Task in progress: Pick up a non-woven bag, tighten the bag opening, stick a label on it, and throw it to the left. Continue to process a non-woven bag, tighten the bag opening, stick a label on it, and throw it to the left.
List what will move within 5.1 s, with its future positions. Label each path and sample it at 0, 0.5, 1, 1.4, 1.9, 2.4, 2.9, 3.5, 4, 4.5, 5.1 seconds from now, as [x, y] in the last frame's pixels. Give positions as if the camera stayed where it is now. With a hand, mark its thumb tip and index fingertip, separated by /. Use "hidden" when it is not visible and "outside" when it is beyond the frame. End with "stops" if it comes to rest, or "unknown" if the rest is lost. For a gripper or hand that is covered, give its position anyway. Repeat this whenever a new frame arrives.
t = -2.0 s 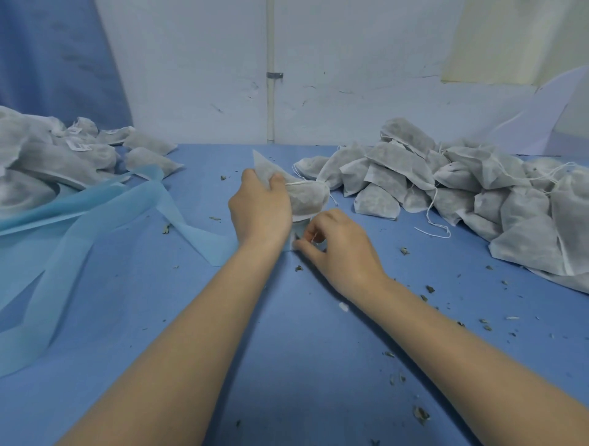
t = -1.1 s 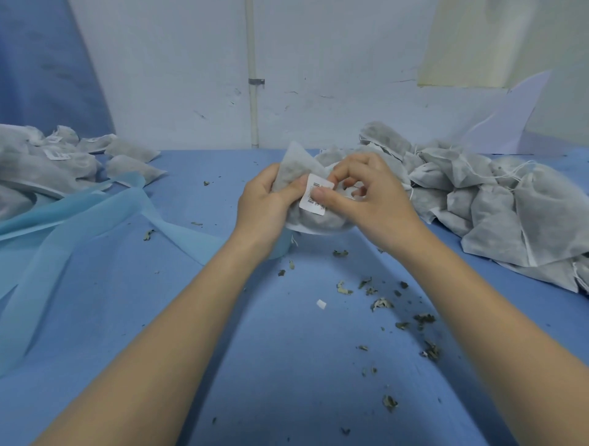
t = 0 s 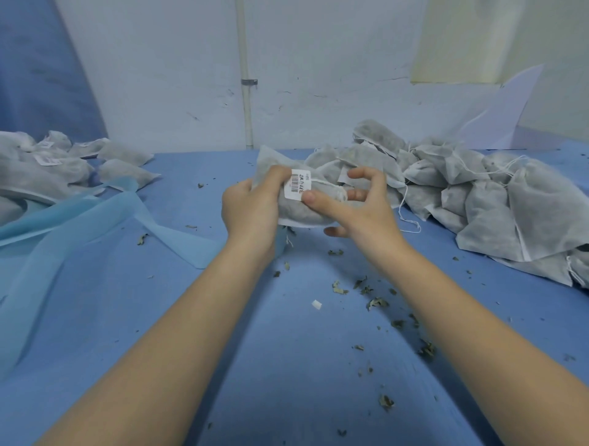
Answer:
white non-woven drawstring bag: [299, 193] [89, 94] [89, 94] hidden hidden hidden hidden hidden hidden hidden hidden
white non-woven drawstring bag: [421, 200] [421, 200] [421, 200] [430, 203] [442, 207] [454, 211] [407, 211] [402, 213] [378, 209] [338, 207] [347, 237]
left hand: [293, 169]/[286, 186] [187, 172]/[225, 167] [334, 174]/[359, 209] [385, 215]/[398, 219] [401, 207]/[400, 210] [419, 214]/[429, 222] [425, 207]/[427, 217] [423, 217]/[426, 183] [419, 229]/[412, 239] [425, 201]/[416, 206] [422, 197]/[417, 201]
right hand: [304, 195]/[342, 168] [215, 144]/[202, 141] [327, 183]/[317, 177] [419, 199]/[412, 187] [431, 211]/[430, 197] [420, 210]/[410, 219] [411, 210]/[423, 201] [436, 195]/[408, 187] [488, 185]/[458, 162] [433, 195]/[422, 210] [420, 192]/[437, 222]

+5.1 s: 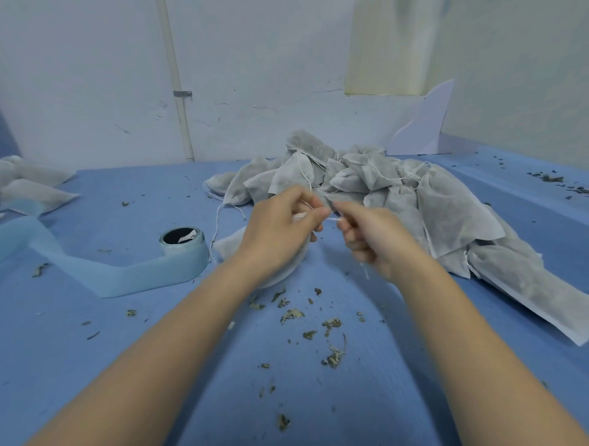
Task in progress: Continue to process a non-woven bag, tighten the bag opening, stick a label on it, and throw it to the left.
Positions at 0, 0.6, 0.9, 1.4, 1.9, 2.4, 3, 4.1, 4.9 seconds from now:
white non-woven drawstring bag: [258, 251] [242, 255] [239, 257] [234, 258] [237, 256] [235, 262] [236, 265] [228, 260] [289, 273]
left hand: [328, 206]/[324, 210] [308, 202]/[308, 207] [300, 205]/[302, 214] [282, 199]/[290, 209] [305, 208]/[315, 211] [298, 211]/[296, 214] [284, 207]/[293, 208] [290, 194]/[290, 198] [271, 188]/[278, 197]
right hand: [330, 200]/[343, 229] [318, 224]/[295, 196] [313, 222]/[286, 195] [293, 215]/[295, 219] [304, 224]/[307, 225] [306, 216]/[302, 215] [302, 210]/[298, 216] [302, 193]/[299, 203] [292, 205]/[290, 207]

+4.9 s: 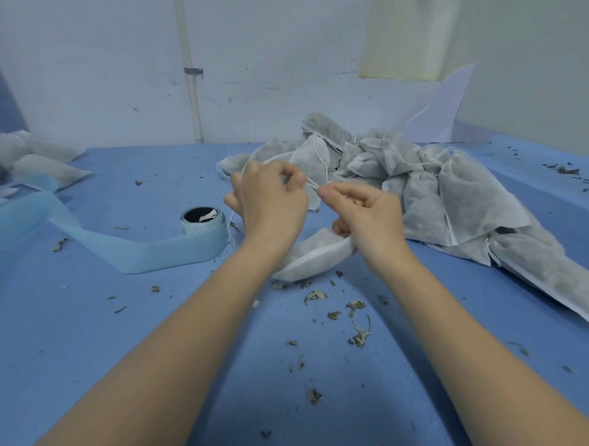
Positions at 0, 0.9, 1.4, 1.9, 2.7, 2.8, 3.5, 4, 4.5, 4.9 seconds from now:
white non-woven drawstring bag: [313, 255] [331, 226] [312, 218] [208, 180] [210, 186] [209, 185] [204, 187] [202, 189] [193, 169] [229, 179]
small white barcode label: hidden hidden hidden hidden [210, 230] [210, 230] [207, 231] [201, 235] [193, 241] [229, 183]
left hand: [296, 169]/[303, 177] [324, 208]/[319, 210] [318, 197]/[316, 202] [194, 161]/[194, 175] [190, 161]/[187, 176] [188, 162]/[182, 178] [192, 170]/[177, 181] [185, 171]/[168, 183] [180, 152]/[171, 166] [233, 172]/[230, 182]
right hand: [318, 186]/[317, 187] [358, 189]/[363, 197] [313, 207]/[314, 210] [257, 230]/[247, 207] [185, 241]/[203, 212] [183, 245]/[209, 214] [198, 240]/[213, 219] [201, 235]/[211, 240] [181, 243]/[198, 236] [225, 182]/[235, 176]

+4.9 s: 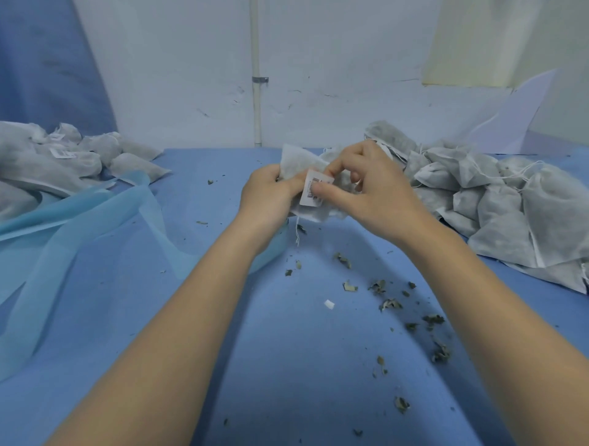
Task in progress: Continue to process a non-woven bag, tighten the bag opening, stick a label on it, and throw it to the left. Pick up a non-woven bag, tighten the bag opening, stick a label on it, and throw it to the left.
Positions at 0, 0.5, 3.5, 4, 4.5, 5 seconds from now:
white non-woven drawstring bag: [313, 184] [327, 184] hidden hidden hidden hidden
white non-woven drawstring bag: [502, 227] [502, 227] [499, 200] [385, 244] [357, 245] [318, 248]
small white barcode label: [316, 189] [330, 184] hidden hidden hidden hidden
left hand: [316, 177]/[311, 187] [326, 174]/[330, 180] [453, 228]/[452, 229] [354, 240]/[368, 233] [427, 251]/[414, 176] [414, 226]/[401, 232]
right hand: [311, 187]/[320, 182] [325, 177]/[347, 154] [473, 194]/[457, 182] [427, 207]/[429, 241] [417, 204]/[409, 242] [422, 205]/[417, 235]

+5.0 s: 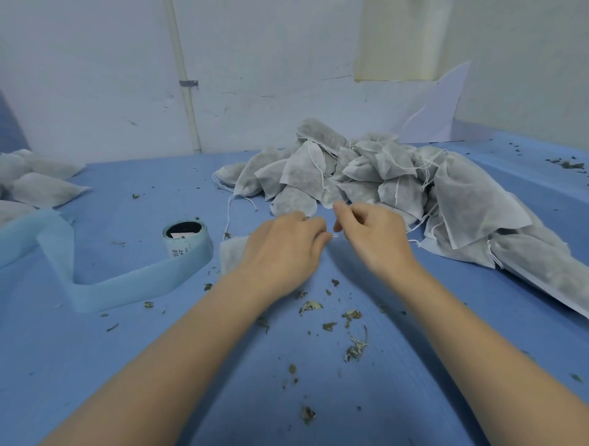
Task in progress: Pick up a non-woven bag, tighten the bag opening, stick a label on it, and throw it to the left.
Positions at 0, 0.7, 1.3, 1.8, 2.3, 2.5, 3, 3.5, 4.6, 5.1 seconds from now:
white non-woven drawstring bag: [248, 255] [237, 263] [237, 265] [233, 265] [232, 272] [232, 272] [233, 273] [230, 273] [307, 276] [316, 237]
left hand: [329, 223]/[322, 230] [311, 215]/[309, 218] [301, 209]/[305, 224] [290, 202]/[304, 211] [307, 213]/[308, 224] [302, 212]/[303, 226] [295, 214]/[301, 215] [298, 220]/[293, 223] [291, 192]/[288, 199] [309, 219]/[304, 233]
right hand: [338, 201]/[338, 231] [333, 219]/[313, 200] [311, 233]/[289, 203] [307, 221]/[305, 226] [315, 213]/[316, 229] [313, 221]/[307, 221] [310, 222]/[306, 224] [311, 219]/[305, 226] [312, 196]/[314, 200] [336, 195]/[338, 200]

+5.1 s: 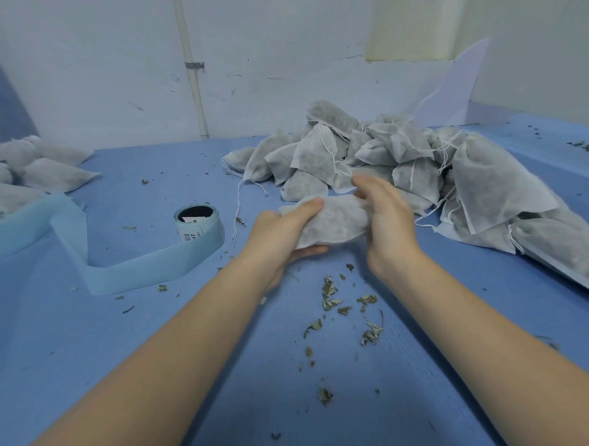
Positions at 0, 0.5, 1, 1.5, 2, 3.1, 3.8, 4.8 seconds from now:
white non-woven drawstring bag: [329, 221] [316, 220] [272, 207] [186, 179] [198, 178] [197, 182] [225, 184] [257, 193]
label roll with blue backing strip: [198, 226] [198, 226] [198, 226] [193, 226] [198, 223] [200, 228] [192, 237] [192, 237]
small white barcode label: hidden hidden hidden hidden hidden [207, 241] [234, 182] [268, 187]
left hand: [323, 203]/[317, 218] [324, 186]/[319, 205] [265, 199]/[264, 204] [172, 162]/[157, 176] [187, 162]/[177, 171] [189, 164]/[177, 171] [231, 175]/[226, 184] [275, 202]/[273, 191]
right hand: [351, 177]/[353, 183] [317, 201]/[318, 200] [290, 184]/[286, 176] [195, 245]/[200, 203] [167, 240]/[197, 202] [208, 236]/[216, 243] [233, 185]/[242, 179] [256, 160]/[259, 165]

